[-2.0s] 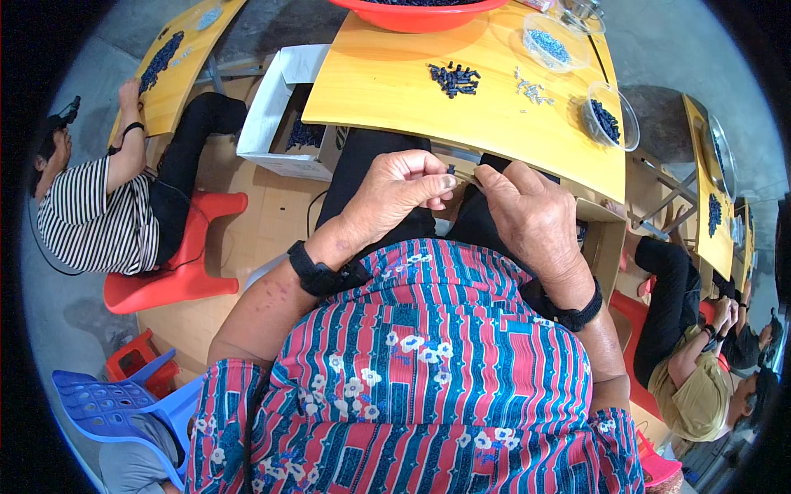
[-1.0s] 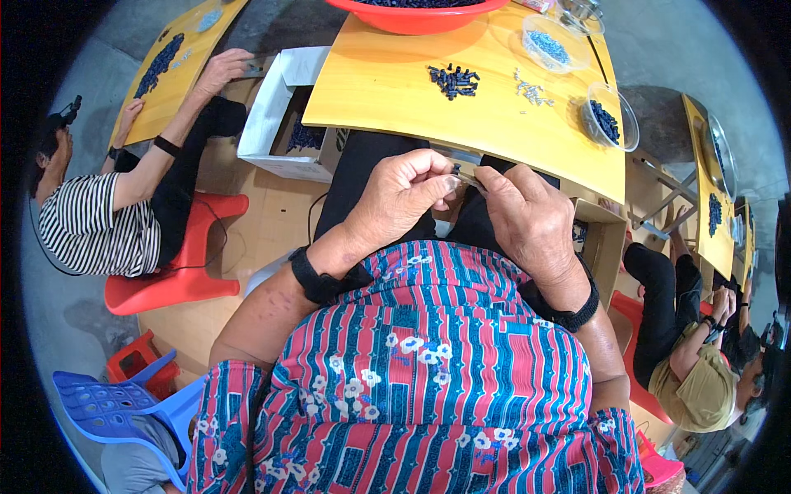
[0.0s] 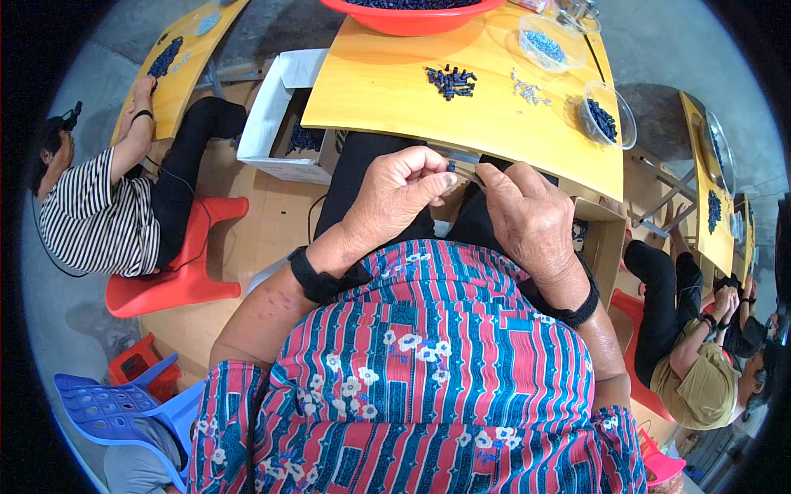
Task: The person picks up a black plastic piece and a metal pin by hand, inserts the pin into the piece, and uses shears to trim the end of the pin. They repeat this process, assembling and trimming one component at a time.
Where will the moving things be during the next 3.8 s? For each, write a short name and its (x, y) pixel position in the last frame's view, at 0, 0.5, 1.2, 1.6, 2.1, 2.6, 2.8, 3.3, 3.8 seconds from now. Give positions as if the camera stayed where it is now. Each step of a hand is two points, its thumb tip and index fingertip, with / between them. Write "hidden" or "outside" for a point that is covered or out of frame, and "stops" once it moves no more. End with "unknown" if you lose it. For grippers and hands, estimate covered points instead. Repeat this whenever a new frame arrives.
metal tweezers: (470, 177) (466, 177) (466, 169) (475, 168) (481, 167) (471, 160) (483, 159) (485, 157) (508, 148)
black plastic piece: (450, 165) (451, 170) (449, 164) (453, 168) (451, 170) (431, 149) (433, 157) (439, 164) (444, 158)
left hand: (450, 178)/(448, 180) (450, 181)/(442, 186) (448, 170)/(448, 191) (446, 171)/(445, 195) (439, 170)/(449, 201) (422, 147)/(443, 177) (423, 149)/(446, 183) (429, 155)/(452, 189) (434, 156)/(452, 185)
right hand: (495, 192)/(486, 169) (493, 197)/(484, 170) (492, 193)/(481, 165) (492, 195)/(481, 165) (480, 193)/(474, 158) (484, 189)/(476, 156) (489, 182)/(478, 153) (485, 181)/(476, 154) (509, 167)/(504, 148)

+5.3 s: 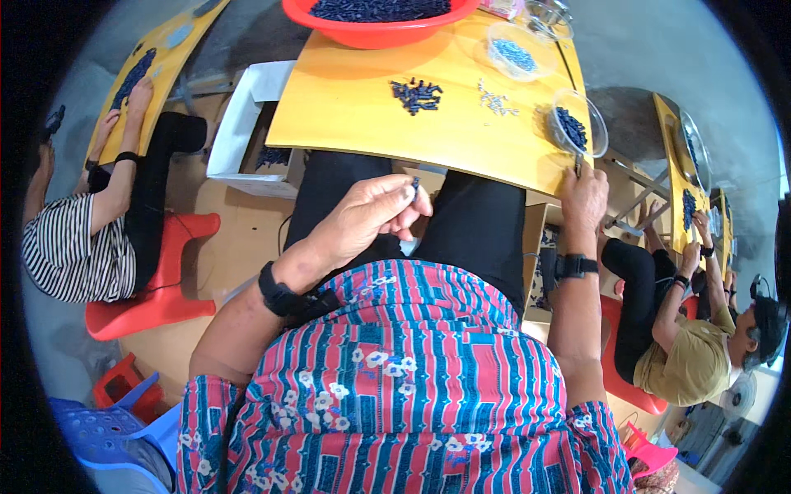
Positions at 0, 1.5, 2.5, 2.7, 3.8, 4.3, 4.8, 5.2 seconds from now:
metal tweezers: (578, 164) (592, 187) stops
black plastic piece: (415, 186) (425, 180) (442, 172) (439, 177) hidden (449, 181) (446, 178) (514, 143)
left hand: (412, 184)/(423, 213) (420, 184)/(425, 196) (436, 182)/(436, 172) (434, 183)/(434, 172) (450, 202)/(443, 185) (441, 189)/(441, 181) (440, 186)/(443, 188) (424, 189)/(431, 184)
right hand: (571, 171)/(583, 165) (421, 194)/(422, 165) (469, 146)/(452, 124) (441, 133)/(419, 110) (374, 244)/(369, 162) (477, 135)/(462, 115) (442, 195)/(439, 162) (505, 155)/(517, 130)

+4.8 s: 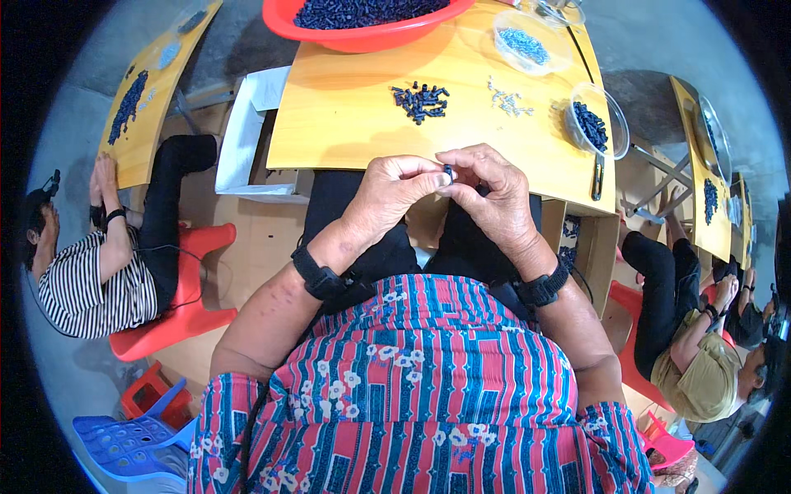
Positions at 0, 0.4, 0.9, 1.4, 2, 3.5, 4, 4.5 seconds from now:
black plastic piece: (449, 172) (516, 133) hidden hidden hidden hidden hidden hidden
black plastic piece: hidden hidden hidden hidden (446, 126) (461, 129) (442, 168) (438, 171)
left hand: (443, 179)/(447, 180) (429, 183)/(436, 176) (428, 186)/(434, 179) (422, 185)/(423, 180) unknown
right hand: (446, 187)/(440, 157) (508, 145)/(518, 120) (570, 126)/(570, 115) (460, 132)/(460, 122) (457, 130)/(451, 120) (461, 137)/(461, 129) (441, 177)/(445, 168) (438, 178)/(445, 174)

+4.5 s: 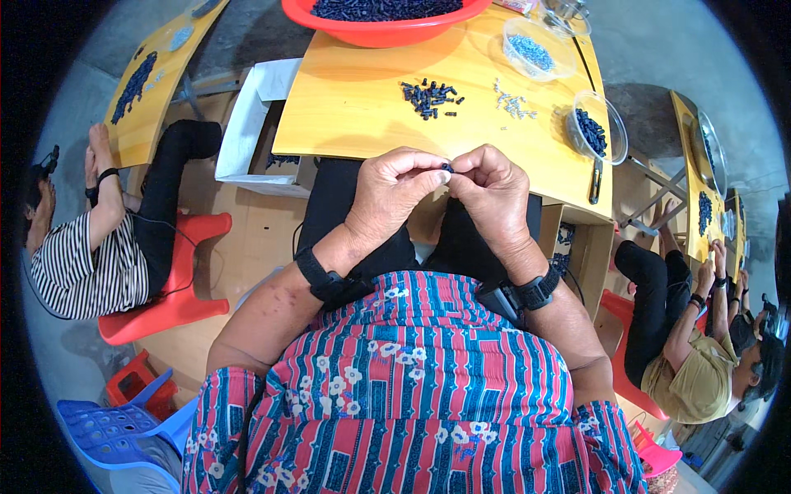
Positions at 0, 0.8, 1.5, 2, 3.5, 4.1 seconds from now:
right hand: (447, 175)/(455, 171) (525, 145)/(519, 136) (527, 147)/(518, 141) (471, 162)/(463, 152) (456, 175)/(443, 161) (463, 173)/(451, 159)

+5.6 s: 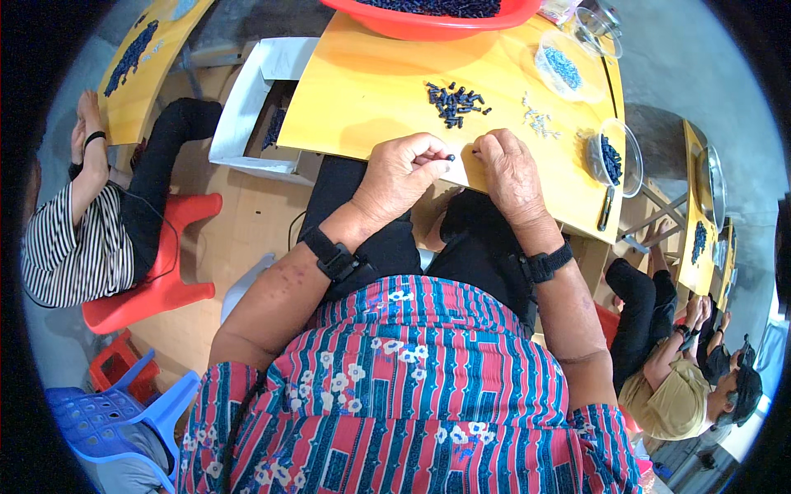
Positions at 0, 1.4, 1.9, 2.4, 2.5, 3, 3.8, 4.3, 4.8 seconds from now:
small black plastic cap: (475, 152) (463, 161) (462, 161) (465, 159) (465, 159) (462, 162) (462, 154) stops
right hand: (481, 162)/(480, 149) (470, 162)/(471, 154) (468, 162)/(470, 154) (469, 166)/(472, 153) (469, 166)/(472, 152) (468, 168)/(465, 156) (473, 168)/(463, 159) (468, 158)/(460, 143) (470, 161)/(462, 144)

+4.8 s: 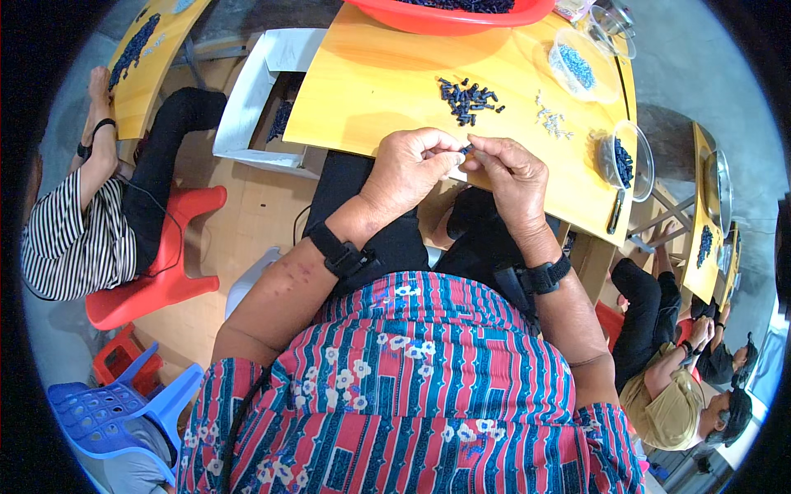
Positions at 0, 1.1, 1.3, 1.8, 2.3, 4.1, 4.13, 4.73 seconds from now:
black plastic piece: (463, 151) (465, 149) (470, 155) (485, 175) hidden (485, 158) (485, 159) hidden
small black plastic cap: (470, 147) hidden hidden (490, 176) hidden hidden hidden hidden
left hand: (456, 156)/(458, 151) (460, 155)/(460, 151) (460, 162)/(459, 158) (479, 181)/(477, 172) (478, 182)/(473, 159) (477, 163)/(475, 161) (478, 163)/(475, 161) (474, 169)/(473, 169)
right hand: (477, 157)/(470, 140) (475, 157)/(468, 140) (479, 155)/(474, 138) (501, 128)/(484, 112) (428, 168)/(430, 132) (481, 174)/(484, 150) (482, 174)/(484, 150) (620, 171)/(637, 156)

